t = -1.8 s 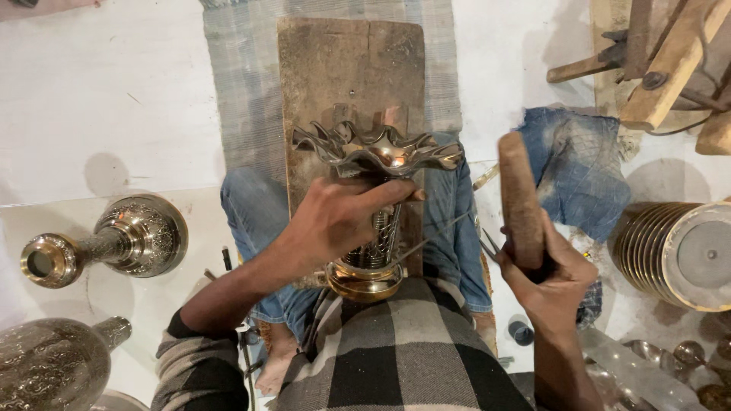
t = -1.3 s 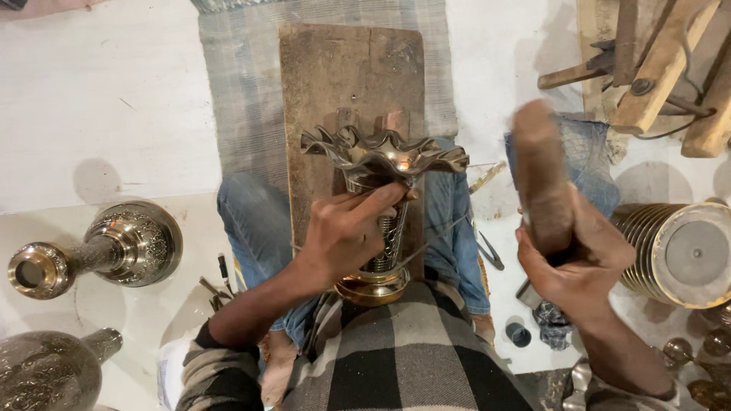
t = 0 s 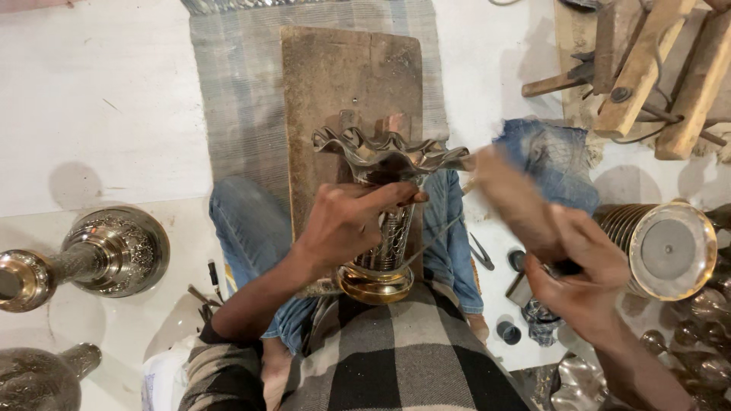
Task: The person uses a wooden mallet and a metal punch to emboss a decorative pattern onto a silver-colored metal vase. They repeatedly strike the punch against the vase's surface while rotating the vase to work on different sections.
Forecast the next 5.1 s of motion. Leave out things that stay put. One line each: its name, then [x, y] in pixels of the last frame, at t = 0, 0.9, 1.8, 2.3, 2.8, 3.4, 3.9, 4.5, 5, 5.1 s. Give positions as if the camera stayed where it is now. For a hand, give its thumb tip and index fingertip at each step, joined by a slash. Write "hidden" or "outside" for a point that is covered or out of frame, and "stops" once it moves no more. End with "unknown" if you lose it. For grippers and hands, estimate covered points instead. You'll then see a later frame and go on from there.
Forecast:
wooden mallet: [523, 210] [534, 209] [461, 201] [450, 210] [453, 192] [447, 180] [482, 141] [535, 172] [492, 218] [491, 229]
metal punch: [417, 196] [406, 203] hidden hidden [365, 182] [310, 182] [309, 248] [369, 297] [432, 196] [437, 199]
left hand: [372, 203]/[412, 188] [362, 200]/[403, 191] [359, 198]/[377, 180] [364, 185]/[383, 184] [355, 191]/[364, 174] [316, 188]/[307, 174] [329, 251]/[314, 241] [372, 293]/[371, 282] [388, 227]/[428, 189] [391, 213]/[438, 188]
right hand: [531, 250]/[532, 210] [533, 255]/[555, 202] [529, 243]/[505, 192] [508, 242]/[499, 201] [498, 247]/[473, 189] [470, 237]/[481, 170] [418, 182]/[425, 170] [502, 175]/[479, 154] [478, 254]/[486, 232] [484, 266]/[498, 230]

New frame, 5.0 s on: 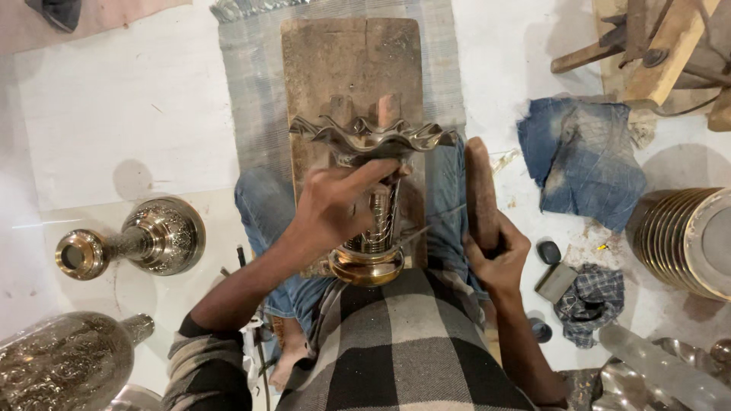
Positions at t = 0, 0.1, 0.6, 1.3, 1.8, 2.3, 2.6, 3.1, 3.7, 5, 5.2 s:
wooden mallet: [482, 196] [481, 208] [530, 183] [495, 197] [499, 198] [456, 187] [466, 189] [485, 197] [429, 183] [427, 179] [440, 168]
metal punch: [400, 170] [405, 173] [410, 177] [396, 175] [397, 179] [372, 172] [380, 177] [380, 180] [362, 166] [367, 164] [368, 163]
left hand: [359, 202]/[393, 163] [362, 188]/[403, 162] [360, 197]/[401, 172] [367, 195]/[388, 169] [352, 187]/[392, 169] [350, 194]/[370, 159] [353, 199]/[368, 168] [347, 184]/[375, 172] [344, 194]/[352, 159] [349, 191]/[347, 161] [350, 199]/[353, 163]
right hand: [467, 234]/[477, 212] [473, 246]/[488, 208] [510, 237]/[527, 191] [520, 235]/[508, 191] [504, 240]/[524, 195] [517, 234]/[506, 178] [504, 236]/[493, 179] [497, 235]/[499, 188] [485, 236]/[460, 176] [487, 222]/[451, 169] [488, 230]/[457, 167]

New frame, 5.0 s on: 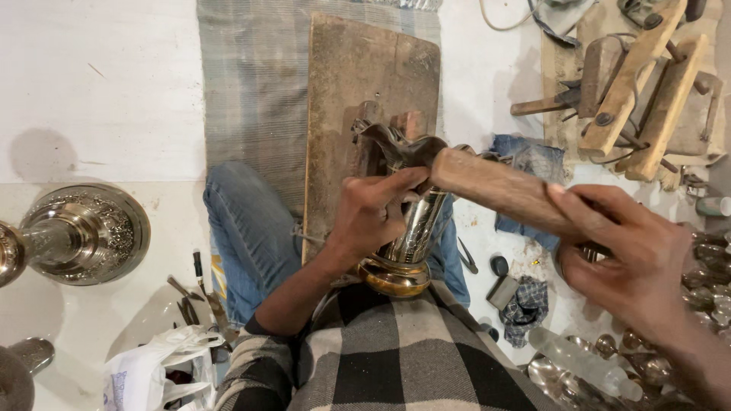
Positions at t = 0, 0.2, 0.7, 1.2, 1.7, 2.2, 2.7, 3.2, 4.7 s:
wooden mallet: [512, 196] [529, 188] [525, 189] [493, 192] [506, 168] [549, 143] [496, 154] [577, 201] [531, 202]
metal punch: [430, 175] [429, 175] [424, 179] [417, 176] [410, 173] [460, 296] outside hidden [481, 177]
left hand: [408, 200]/[423, 171] [399, 208]/[416, 172] [399, 188]/[422, 170] [393, 196]/[418, 175] [385, 191]/[407, 163] [433, 382]/[431, 377] outside [496, 404]/[512, 407] [447, 200]/[490, 167]
right hand: [565, 239]/[555, 191] [569, 246]/[560, 190] [557, 252]/[558, 185] [566, 230]/[557, 186] [553, 223]/[533, 159] [475, 198]/[492, 150] [449, 175]/[469, 165] [518, 197]/[530, 174] [550, 234]/[558, 196]

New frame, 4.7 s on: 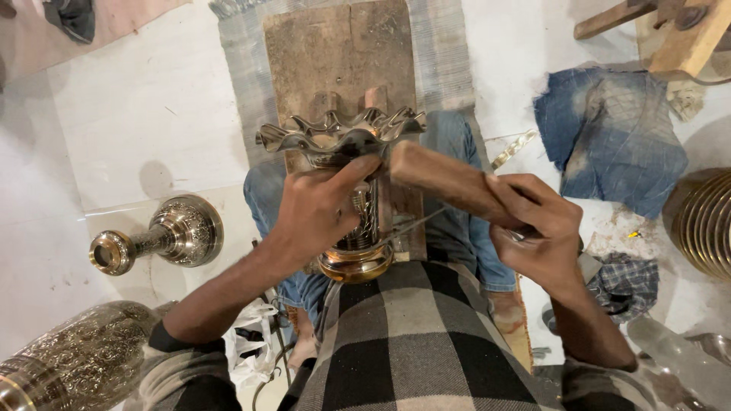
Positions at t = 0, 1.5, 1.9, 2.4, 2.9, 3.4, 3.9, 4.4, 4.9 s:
wooden mallet: [459, 185] [441, 183] [457, 172] [454, 184] [407, 181] [402, 180] [475, 180] [400, 180] [397, 192]
metal punch: [378, 167] [363, 170] [354, 171] [357, 172] [341, 177] [338, 176] [348, 179] [330, 171] [338, 160]
left hand: [347, 196]/[376, 156] [329, 190]/[357, 161] [330, 206]/[338, 160] [325, 192]/[350, 164] [319, 193]/[336, 166] [322, 195]/[331, 168] [312, 183]/[343, 170] [320, 192]/[316, 159] [319, 179]/[326, 152]
right hand: [496, 221]/[485, 175] [483, 225]/[473, 177] [474, 227]/[478, 164] [469, 236]/[470, 180] [458, 219]/[429, 173] [468, 221]/[426, 176] [455, 228]/[472, 180] [463, 221]/[412, 176] [429, 244]/[401, 180]

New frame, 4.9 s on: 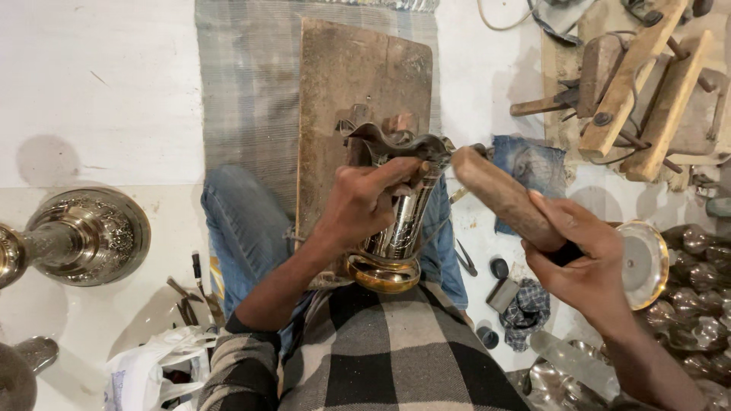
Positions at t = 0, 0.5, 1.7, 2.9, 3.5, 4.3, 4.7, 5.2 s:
wooden mallet: [512, 202] [527, 191] [520, 189] [481, 159] [511, 172] [567, 252] [497, 252] [506, 225]
metal punch: [421, 169] [429, 179] [412, 176] [396, 167] [347, 65] [453, 195] [454, 185] [461, 188]
left hand: [387, 185]/[417, 160] [391, 179]/[423, 171] [379, 179]/[411, 167] [374, 189]/[392, 160] [381, 47]/[367, 8] [453, 202]/[462, 184] [411, 199]/[456, 172] [408, 195]/[458, 180]
right hand: [532, 250]/[535, 191] [537, 232]/[555, 182] [527, 231]/[546, 184] [544, 197]/[514, 154] [456, 205]/[488, 154] [504, 239]/[518, 220] [454, 249]/[467, 229] [522, 268]/[547, 228]

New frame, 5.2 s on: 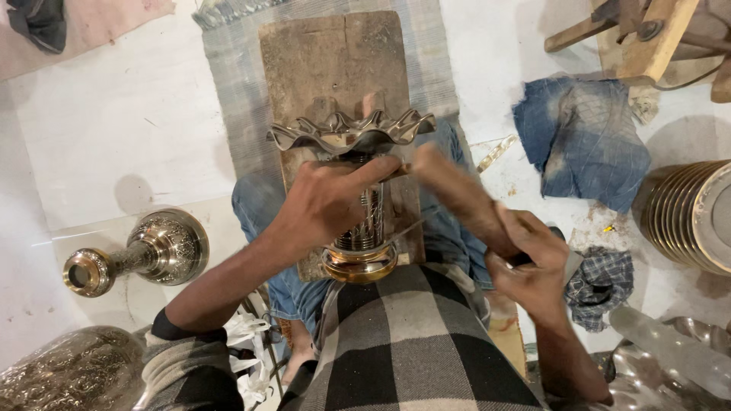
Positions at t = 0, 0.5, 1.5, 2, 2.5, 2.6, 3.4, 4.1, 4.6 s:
wooden mallet: [466, 201] [495, 165] [471, 184] [450, 165] [421, 169] [439, 164] [417, 141] [362, 174] [428, 136]
metal punch: [400, 170] [386, 163] [373, 168] [368, 162] [361, 162] [359, 162] [357, 167] [353, 165] [350, 164]
left hand: [342, 187]/[393, 161] [347, 194]/[375, 154] [340, 185]/[371, 154] [337, 194]/[360, 156] [333, 195]/[344, 159] [335, 194]/[349, 163] [325, 191]/[347, 166] [339, 176]/[345, 171] [327, 180]/[341, 160]
right hand: [495, 246]/[508, 199] [514, 222]/[506, 168] [486, 233]/[498, 185] [494, 208]/[484, 160] [493, 206]/[478, 148] [491, 214]/[457, 170] [454, 204]/[418, 148] [451, 190]/[399, 145] [433, 215]/[446, 142]

